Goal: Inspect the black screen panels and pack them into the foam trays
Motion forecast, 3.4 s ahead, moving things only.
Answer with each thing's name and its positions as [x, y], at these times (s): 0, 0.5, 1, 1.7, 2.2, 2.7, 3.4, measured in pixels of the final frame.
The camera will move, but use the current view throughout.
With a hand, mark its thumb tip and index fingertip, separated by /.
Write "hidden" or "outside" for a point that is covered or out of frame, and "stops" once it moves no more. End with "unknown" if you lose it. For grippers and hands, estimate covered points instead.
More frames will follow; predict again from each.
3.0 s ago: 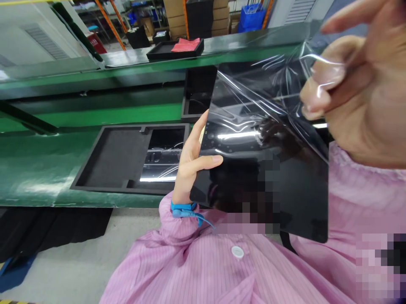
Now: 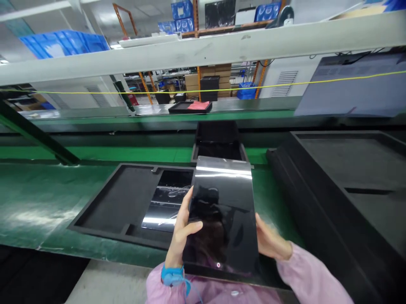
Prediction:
black screen panel with protective film: [222, 215] [249, 147] [220, 147] [219, 151] [219, 151] [216, 151] [195, 148]
black foam tray: [219, 141] [219, 141] [219, 141] [219, 141] [219, 141] [217, 144] [196, 141]
black foam tray: [362, 186] [362, 186] [362, 186] [362, 186] outside [247, 116] [238, 131]
left hand: [203, 221]/[195, 186] [185, 198]/[183, 187] [192, 209]/[197, 197] [193, 207]/[197, 198] [206, 216]/[211, 199] [209, 165]/[208, 159] [185, 161]/[184, 157]
right hand: [255, 209]/[236, 225] [244, 154]/[243, 148] [210, 155]/[211, 151] outside outside [250, 130]/[248, 122] [232, 149]/[233, 144]

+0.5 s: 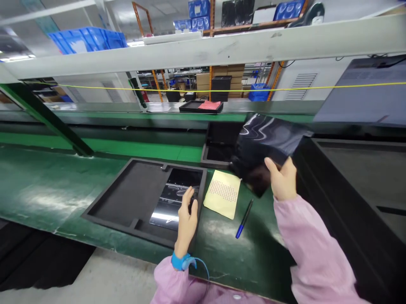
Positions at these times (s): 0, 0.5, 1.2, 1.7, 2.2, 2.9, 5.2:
black screen panel with protective film: [265, 152] [231, 149] [232, 154] [232, 154] [227, 153] [205, 149] [199, 152]
black foam tray: [221, 144] [221, 144] [221, 144] [221, 144] [228, 146] [205, 141] [206, 145]
black foam tray: [374, 190] [374, 190] [374, 190] outside [262, 119] [250, 134] [250, 145]
left hand: [196, 199]/[193, 187] [200, 210]/[206, 198] [201, 208]/[206, 199] [218, 220]/[223, 202] [219, 166]/[218, 161] [195, 161]/[194, 156] unknown
right hand: [260, 159]/[258, 152] [221, 157]/[222, 152] outside outside [268, 134]/[265, 126] [244, 152]/[245, 147] [366, 220]/[375, 220]

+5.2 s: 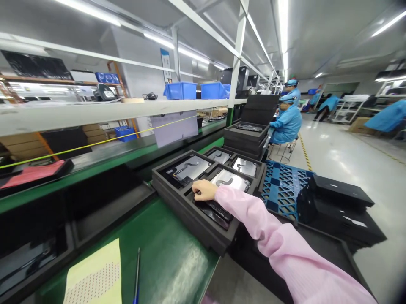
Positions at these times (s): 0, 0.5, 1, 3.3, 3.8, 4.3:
black screen panel with protective film: [213, 209] [227, 201] [153, 283] outside outside outside
right hand: [189, 195]/[192, 191] [265, 146]/[256, 156] [179, 196]/[188, 198] unknown

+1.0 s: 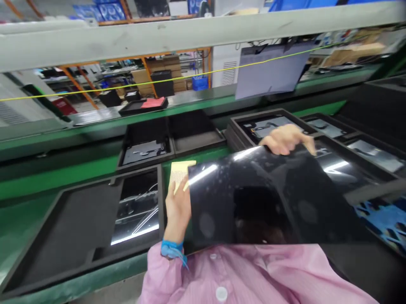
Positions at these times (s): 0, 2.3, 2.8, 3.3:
black screen panel with protective film: [260, 198] [223, 191] [192, 207] [187, 190]
left hand: [178, 180]/[194, 174] [184, 220]/[167, 190] [160, 225]/[140, 197] [144, 181]/[142, 170]

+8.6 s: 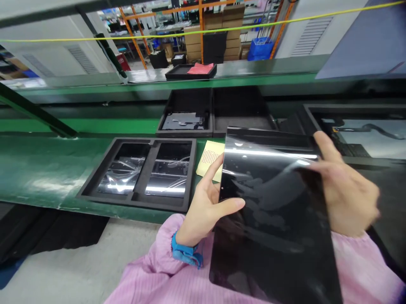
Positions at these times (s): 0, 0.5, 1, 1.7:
black screen panel with protective film: [273, 220] [272, 214] [253, 195] [255, 191]
left hand: [248, 203]/[227, 153] [243, 198]/[223, 152] [214, 147]/[219, 135] [207, 142]/[210, 123]

